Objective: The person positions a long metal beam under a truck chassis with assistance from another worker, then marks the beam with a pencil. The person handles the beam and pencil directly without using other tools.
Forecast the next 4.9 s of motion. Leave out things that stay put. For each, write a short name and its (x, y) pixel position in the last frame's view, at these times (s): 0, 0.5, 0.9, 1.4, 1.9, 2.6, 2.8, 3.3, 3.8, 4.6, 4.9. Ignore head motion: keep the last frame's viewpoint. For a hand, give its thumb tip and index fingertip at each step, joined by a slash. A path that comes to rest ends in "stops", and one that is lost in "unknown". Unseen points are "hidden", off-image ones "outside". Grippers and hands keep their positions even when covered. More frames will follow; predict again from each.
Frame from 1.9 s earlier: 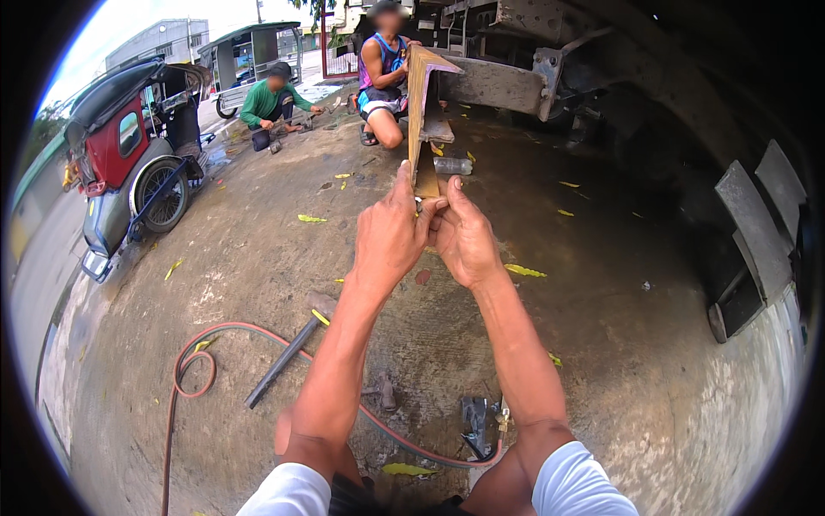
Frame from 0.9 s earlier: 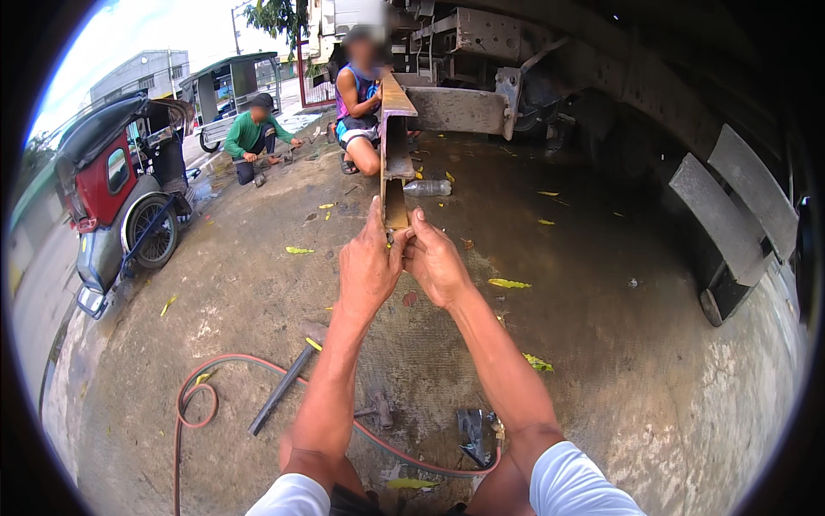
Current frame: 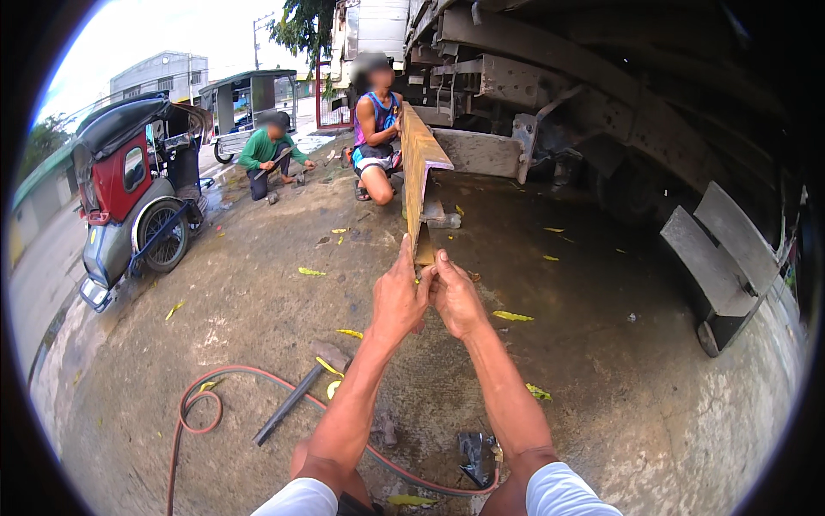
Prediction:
long rusty yellow steel channel beam: (419, 174) (422, 175) (419, 174) (417, 187) (419, 202) (419, 203) (417, 202) (423, 198) (416, 182) stops
left hand: (429, 269)/(404, 235) (421, 267)/(401, 231) (414, 267)/(401, 232) (413, 263)/(396, 235) (415, 260)/(404, 239) (417, 261)/(408, 241) (417, 262)/(406, 241) (426, 265)/(406, 237) (429, 264)/(410, 234) stops
right hand: (445, 251)/(424, 269) (432, 251)/(411, 262) (423, 249)/(404, 246) (421, 248)/(400, 246) (424, 251)/(404, 251) (425, 254)/(405, 255) (424, 254)/(405, 254) (432, 253)/(410, 255) (437, 254)/(415, 254) stops

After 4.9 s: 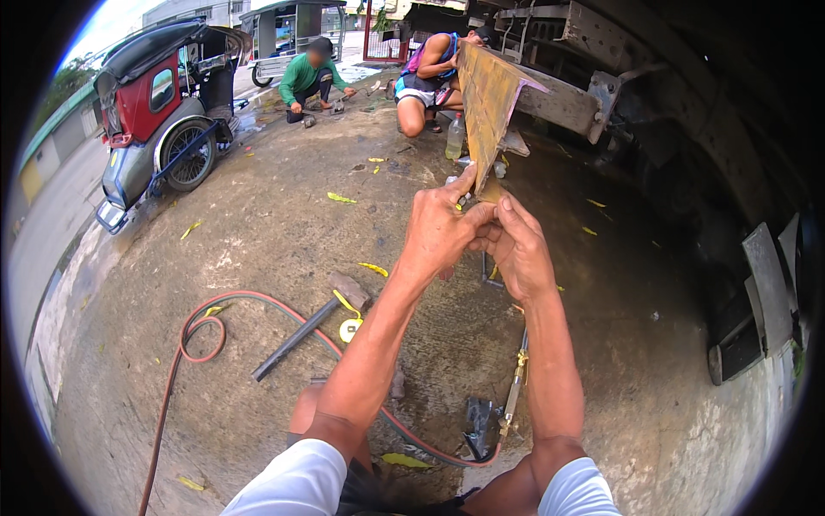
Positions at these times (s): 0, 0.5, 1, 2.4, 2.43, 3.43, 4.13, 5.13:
long rusty yellow steel channel beam: (490, 103) (490, 101) (491, 98) (486, 123) (488, 125) (496, 134) (496, 125) (488, 112)
left hand: (494, 206)/(474, 172) (490, 205)/(472, 167) (488, 204)/(469, 166) (468, 199)/(459, 187) (469, 198)/(460, 186) (486, 200)/(472, 165) (484, 203)/(470, 163) (510, 205)/(475, 164)
right hand: (504, 199)/(478, 191) (503, 198)/(476, 196) (500, 195)/(475, 202) (483, 195)/(456, 198) (483, 195)/(456, 197) (496, 196)/(472, 199) (494, 199)/(469, 190) (573, 205)/(556, 200)

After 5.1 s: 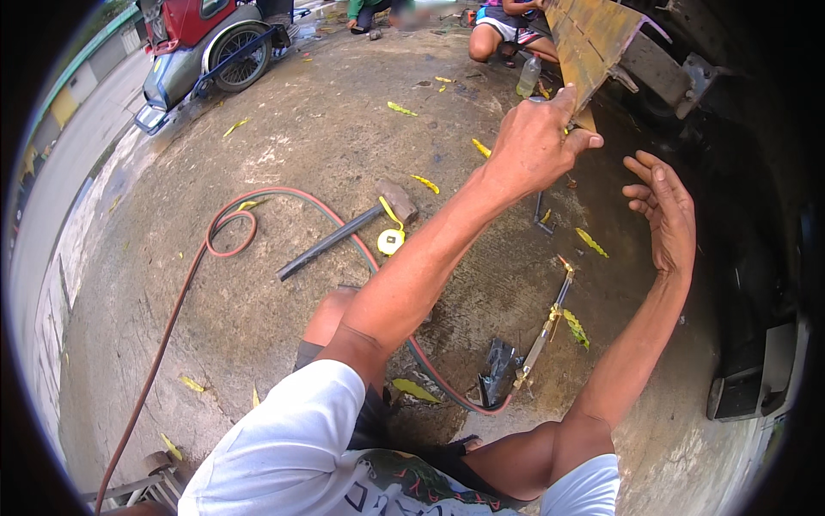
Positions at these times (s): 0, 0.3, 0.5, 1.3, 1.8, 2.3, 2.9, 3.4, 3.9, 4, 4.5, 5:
long rusty yellow steel channel beam: (590, 41) (590, 39) (598, 45) (588, 46) (588, 46) (576, 40) (544, 38) (548, 33) (550, 33) (554, 34) (573, 34) (573, 34)
left hand: (599, 140)/(566, 89) (597, 142)/(565, 88) (604, 145)/(579, 94) (603, 143)/(565, 95) (597, 121)/(561, 95) (551, 83)/(545, 89) (543, 76)/(535, 81) (546, 77)/(535, 80) (549, 79)/(536, 82) (552, 80)/(538, 83) (549, 137)/(516, 120) (479, 389)/(497, 341)
right hand: (659, 164)/(640, 154) (651, 162)/(636, 153) (643, 170)/(630, 164) (571, 240)/(569, 241) (573, 239)/(570, 240) (547, 445)/(511, 387) outside/(594, 493) (568, 514)/(559, 489) outside/(578, 496) outside/(575, 497) (576, 433)/(582, 356) (639, 145)/(617, 145)

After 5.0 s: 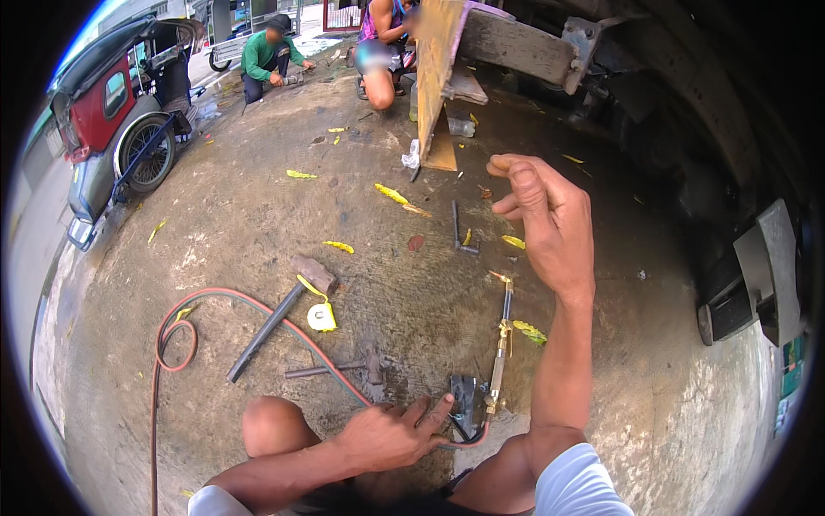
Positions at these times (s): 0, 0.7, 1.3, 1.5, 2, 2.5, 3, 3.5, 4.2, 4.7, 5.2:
left hand: (438, 444)/(439, 396) (373, 434)/(355, 418) (241, 498)/(231, 485) outside outside (100, 333)/(96, 354) (142, 181)/(144, 192) (190, 100)/(191, 108) (246, 77)/(245, 84) (289, 55)/(286, 58) (282, 55)/(283, 57)
right hand: (517, 165)/(498, 168) (560, 439)/(568, 451) (572, 479)/(585, 499) (563, 486)/outside (408, 463)/(408, 496) (322, 204)/(318, 230) (324, 94)/(321, 114) (362, 22)/(367, 30) outside outside outside

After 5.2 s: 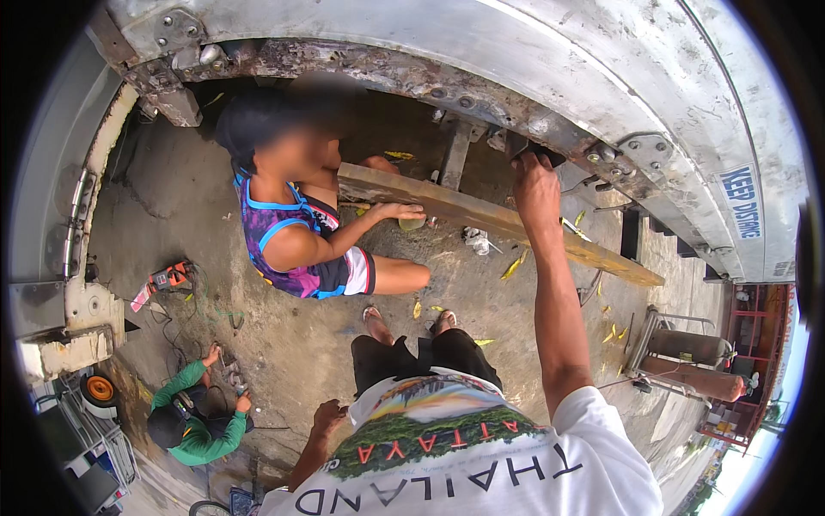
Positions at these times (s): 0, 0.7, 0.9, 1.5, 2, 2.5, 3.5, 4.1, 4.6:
yellow pencil: hidden (534, 157) (520, 227) (578, 351) (628, 391) (641, 375) (667, 360) (660, 310) (642, 267)
left hand: (349, 410)/(336, 408) (331, 393)/(320, 388) (327, 365)/(318, 362) (563, 339)/(552, 336) (621, 387)/(619, 381) (646, 360)/(644, 357) (608, 384)/(603, 389) (612, 378)/(609, 379) (639, 313)/(629, 310)
right hand: (520, 164)/(523, 160) (519, 173)/(525, 181) (502, 261)/(509, 270) (554, 371)/(544, 373) (604, 399)/(601, 397) (630, 385)/(628, 385) (658, 367)/(659, 366) (655, 316)/(655, 315) (638, 274)/(638, 273)

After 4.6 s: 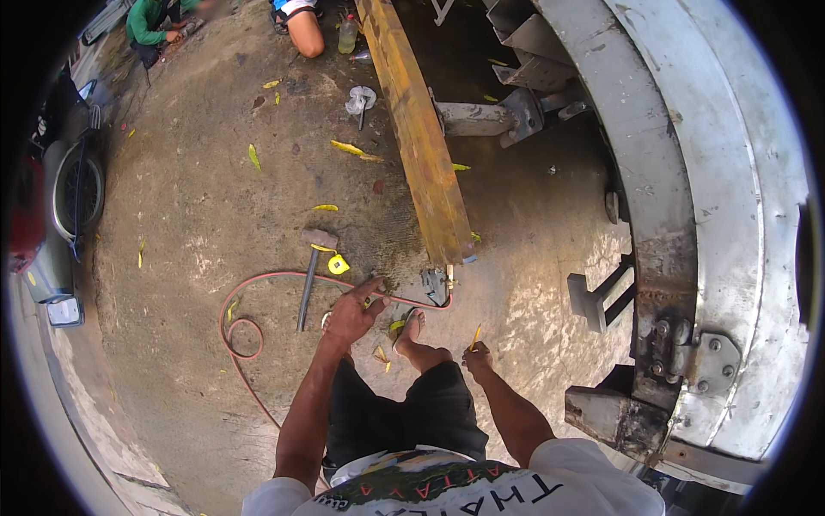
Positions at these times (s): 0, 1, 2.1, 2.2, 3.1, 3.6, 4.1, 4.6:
long rusty yellow steel channel beam: (415, 129) (440, 159) (354, 165) (352, 165) (350, 170) (354, 168) (360, 167) (359, 162)
yellow pencil: (477, 337) hidden (443, 131) (442, 129) (442, 123) stops
left hand: (384, 303)/(376, 279) (456, 247)/(446, 215) (420, 249)/(418, 229) (420, 249)/(418, 229) (418, 250)/(420, 232) (415, 250)/(416, 234) (414, 253)/(417, 233) (410, 246)/(409, 239)
right hand: (463, 349)/(466, 351) (435, 202)/(436, 197) (448, 128)/(442, 129) (445, 128)/(439, 128) (438, 125)/(433, 130) (436, 126)/(425, 121) stops

